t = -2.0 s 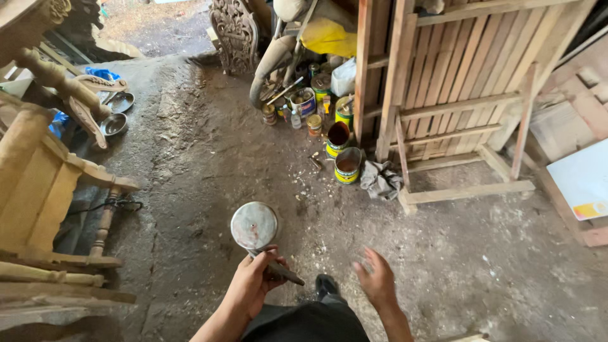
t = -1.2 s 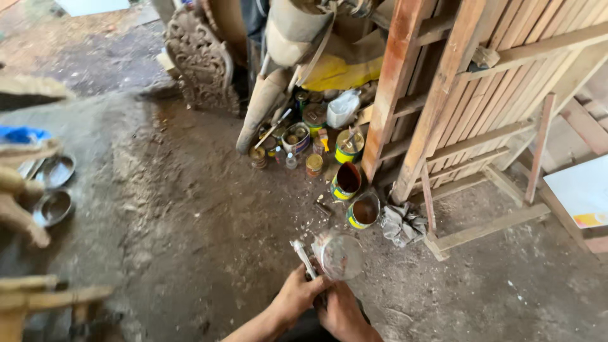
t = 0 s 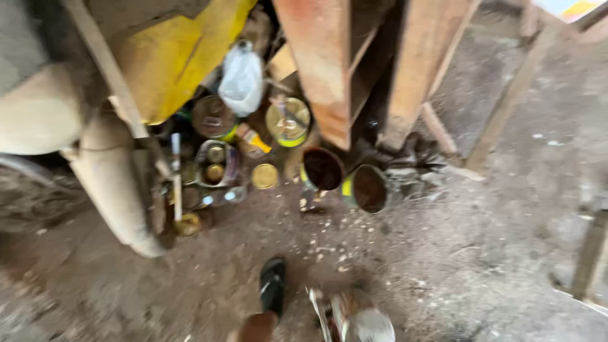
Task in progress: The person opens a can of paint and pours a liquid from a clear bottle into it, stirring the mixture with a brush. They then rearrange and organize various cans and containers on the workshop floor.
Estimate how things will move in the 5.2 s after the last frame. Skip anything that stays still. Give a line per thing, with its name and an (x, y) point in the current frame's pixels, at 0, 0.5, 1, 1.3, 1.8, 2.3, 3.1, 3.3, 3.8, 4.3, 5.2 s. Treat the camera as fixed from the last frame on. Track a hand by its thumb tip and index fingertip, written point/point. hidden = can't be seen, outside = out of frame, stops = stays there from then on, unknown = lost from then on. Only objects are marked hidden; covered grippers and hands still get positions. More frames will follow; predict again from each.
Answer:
metal spray gun with cup: (344, 321) (379, 212) (378, 211) (383, 211) (391, 206) (404, 213) (384, 211) (383, 205) (374, 208) (386, 207) (396, 230)
round metal spray cup lid: (371, 329) (383, 197) (378, 200) (380, 200) (368, 190) (345, 170) (359, 186) (362, 186) (367, 191) (393, 187) (405, 215)
left hand: outside/(307, 319) (386, 215)/(371, 177) (385, 215)/(373, 183) (386, 215)/(372, 186) (376, 205)/(365, 185) (354, 179)/(339, 162) (368, 199)/(356, 173) (369, 201)/(358, 174) (372, 204)/(364, 178) (371, 206)/(362, 167) (360, 202)/(360, 191)
right hand: (340, 292)/(345, 285) (377, 226)/(379, 221) (378, 223)/(384, 212) (382, 225)/(389, 215) (387, 227)/(392, 216) (408, 237)/(409, 231) (387, 226)/(391, 220) (389, 226)/(392, 219) (379, 227)/(382, 217) (389, 225)/(392, 216) (392, 246)/(397, 237)

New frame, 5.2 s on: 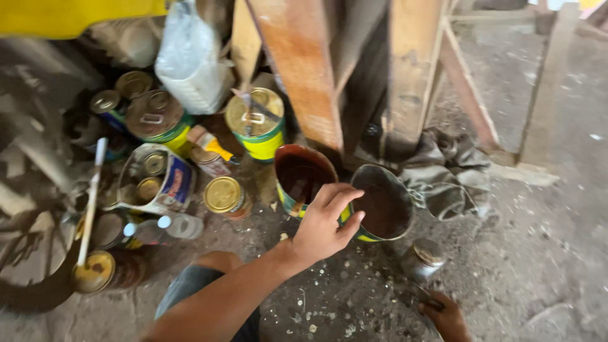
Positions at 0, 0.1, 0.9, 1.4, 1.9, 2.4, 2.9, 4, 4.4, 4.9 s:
metal spray gun with cup: (418, 275) (423, 270) (373, 262) stops
round metal spray cup lid: (428, 252) (431, 252) (412, 255) (392, 258) stops
open green and yellow can with red-brown interior: (304, 179) (304, 179) (304, 179) (304, 179) (304, 179) (304, 179) (304, 179) (298, 186) (289, 185) (298, 189)
small tin with gold lid: (225, 198) (225, 198) (225, 198) (225, 198) (225, 198) (225, 198) (229, 200) (187, 203) stops
metal scraper and knife bunch: (253, 105) (253, 105) (238, 96) (268, 106) (166, 94) (143, 108) (139, 123) stops
wooden stirring stick: (299, 202) (299, 202) (299, 202) (299, 202) (299, 202) (299, 202) (299, 202) (304, 201) (303, 196) (316, 197)
left hand: (363, 213)/(361, 191) (354, 199)/(351, 176) (273, 108)/(245, 106) (281, 112)/(270, 113) (174, 114)/(155, 101) (170, 127)/(139, 112) (242, 204)/(230, 176) (266, 168)/(255, 156) (245, 158)/(232, 157) (211, 172)/(200, 163)
right hand: (416, 302)/(420, 287) (419, 302)/(424, 286) (307, 261)/(314, 226) (327, 277)/(329, 241) (351, 282)/(352, 250) (357, 275)/(353, 239) (315, 251)/(302, 207) (305, 201)/(306, 190) (299, 197)/(302, 189) (312, 196)/(316, 190)

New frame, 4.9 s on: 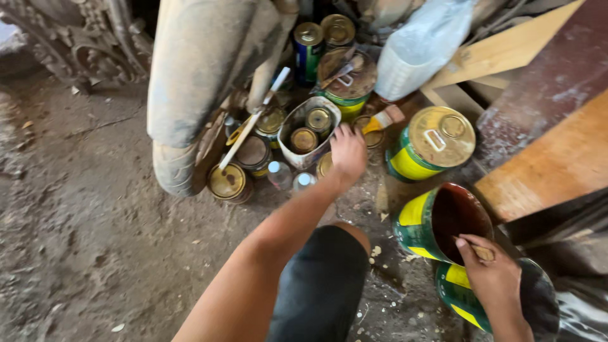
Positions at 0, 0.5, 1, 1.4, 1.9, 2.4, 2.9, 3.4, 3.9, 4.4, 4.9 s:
open green and yellow can with red-brown interior: (443, 223) (445, 224) (447, 224) (444, 217) (447, 218) (452, 219) (455, 222) (448, 225) (450, 223) (453, 220) (456, 221)
green and yellow can with gold top and handle: (432, 143) (432, 143) (432, 143) (432, 143) (433, 138) (436, 137) (421, 150) (392, 181) (388, 175) stops
small round gold cap: (453, 126) (453, 126) (453, 126) (453, 126) (453, 126) (453, 126) (441, 131) (415, 172) (408, 164) hidden hidden
wooden stirring stick: (479, 251) (480, 248) (501, 247) (493, 244) (512, 256) (503, 261) (505, 262) (510, 260) (476, 263) (463, 268) (460, 267)
left hand: (359, 147)/(354, 132) (441, 216)/(420, 200) (456, 210)/(436, 192) (440, 174)/(412, 176) (433, 147)/(402, 147) (429, 151)/(434, 133) (404, 162)/(429, 148) (399, 192)/(413, 159) (404, 172)/(406, 163) (403, 171)/(406, 161) (397, 164)/(393, 150)
right hand: (461, 242)/(465, 238) (470, 239)/(475, 242) (481, 233)/(488, 236) (478, 237)/(482, 237) (484, 241)/(490, 239) (473, 251)/(480, 243) (473, 248)/(481, 242) (479, 241)/(484, 242) (451, 249)/(458, 242) (434, 257)/(441, 247) (431, 252)/(436, 237)

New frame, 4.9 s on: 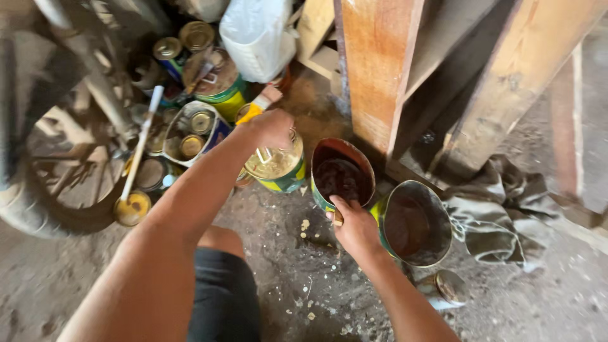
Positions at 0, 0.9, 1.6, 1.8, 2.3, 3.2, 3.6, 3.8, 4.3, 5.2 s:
open green and yellow can with red-brown interior: (341, 177) (340, 176) (337, 183) (335, 183) (335, 181) (323, 184) (317, 200) (320, 206) (319, 198) (302, 189)
green and yellow can with gold top and handle: (276, 161) (276, 161) (267, 180) (264, 185) (257, 187) (278, 163) (255, 153) (264, 152) (268, 154) (259, 158)
wooden stirring stick: (337, 217) (331, 213) (336, 223) (338, 224) (342, 221) (341, 206) (339, 227) (340, 226) (334, 200) (307, 176)
left hand: (286, 144)/(281, 132) (261, 152)/(244, 123) (240, 197)/(259, 189) (237, 201)/(254, 196) (233, 205)/(241, 200) (249, 188)/(283, 164) (246, 110)/(229, 94) (251, 114)/(237, 100) (255, 109)/(245, 100) (253, 105)/(241, 94)
right hand: (330, 212)/(331, 197) (330, 208)/(331, 193) (333, 219)/(330, 199) (333, 219)/(332, 197) (334, 218)/(332, 197) (326, 200)/(333, 191) (320, 223)/(329, 211) (319, 225)/(331, 217) (317, 206)/(330, 198) (294, 190)/(313, 183)

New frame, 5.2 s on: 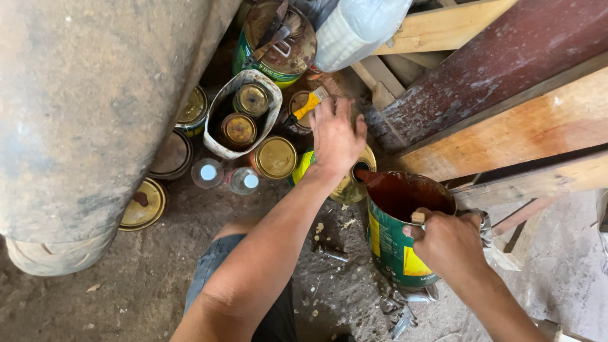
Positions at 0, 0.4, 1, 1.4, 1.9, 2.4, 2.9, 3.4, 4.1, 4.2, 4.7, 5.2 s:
open green and yellow can with red-brown interior: (409, 228) (409, 226) (408, 228) (409, 227) (412, 229) (416, 229) (414, 226) (414, 224) (413, 223) (412, 223) (414, 221) (419, 220)
wooden stirring stick: (418, 218) (418, 215) (418, 213) (417, 208) (418, 207) (419, 204) (416, 198) (411, 196) (405, 189) (402, 187) (397, 179) (392, 173)
left hand: (361, 119)/(352, 101) (361, 118)/(350, 99) (366, 122)/(357, 101) (374, 133)/(367, 114) (374, 132)/(368, 114) (373, 131)/(366, 113) (374, 132)/(366, 114) (373, 131)/(366, 113) (371, 129)/(363, 111) (371, 129)/(363, 111) (369, 127)/(360, 109) (367, 124)/(358, 108)
right hand: (405, 230)/(417, 223) (407, 228)/(421, 223) (406, 228)/(427, 236) (405, 226)/(432, 233) (408, 226)/(435, 236) (412, 225)/(436, 230) (409, 222)/(434, 230) (407, 220)/(431, 224) (402, 215)/(427, 214) (401, 213)/(426, 211) (397, 206)/(419, 205) (395, 199)/(416, 194)

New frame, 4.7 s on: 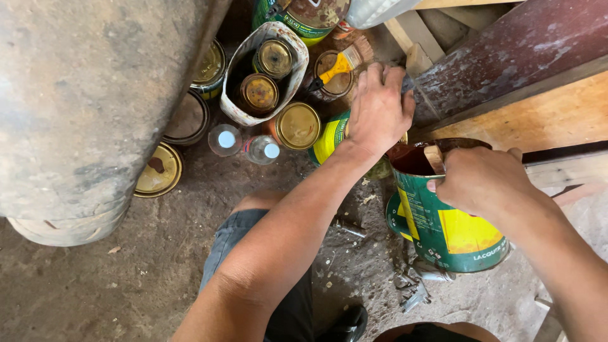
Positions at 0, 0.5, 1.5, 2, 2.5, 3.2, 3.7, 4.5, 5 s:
open green and yellow can with red-brown interior: (449, 207) (455, 207) (462, 198) (464, 184) (452, 236) (411, 258) (413, 255) (411, 253) (408, 258)
green and yellow can with gold top and handle: (354, 145) (357, 147) (361, 152) (369, 145) (375, 141) (387, 146) stops
small round gold cap: hidden hidden hidden hidden hidden (395, 131) (382, 144) (384, 141) hidden
wooden stirring stick: (434, 159) (429, 151) (403, 129) (402, 148) (503, 265) (417, 262) (419, 262) (416, 254) (411, 255)
left hand: (409, 95)/(402, 73) (407, 92)/(399, 71) (390, 72)/(384, 56) (382, 71)/(372, 54) (369, 142)/(373, 126) (402, 150)/(409, 121) (368, 159)/(382, 136) (386, 151)/(379, 136) (432, 117)/(427, 98)
right hand: (432, 189)/(457, 190) (431, 182)/(455, 177) (439, 156)/(439, 151) (432, 173)/(437, 167) (462, 256)/(473, 244) (411, 271)/(417, 261) (414, 267)/(417, 258) (411, 262)/(414, 256) (410, 263)/(412, 258)

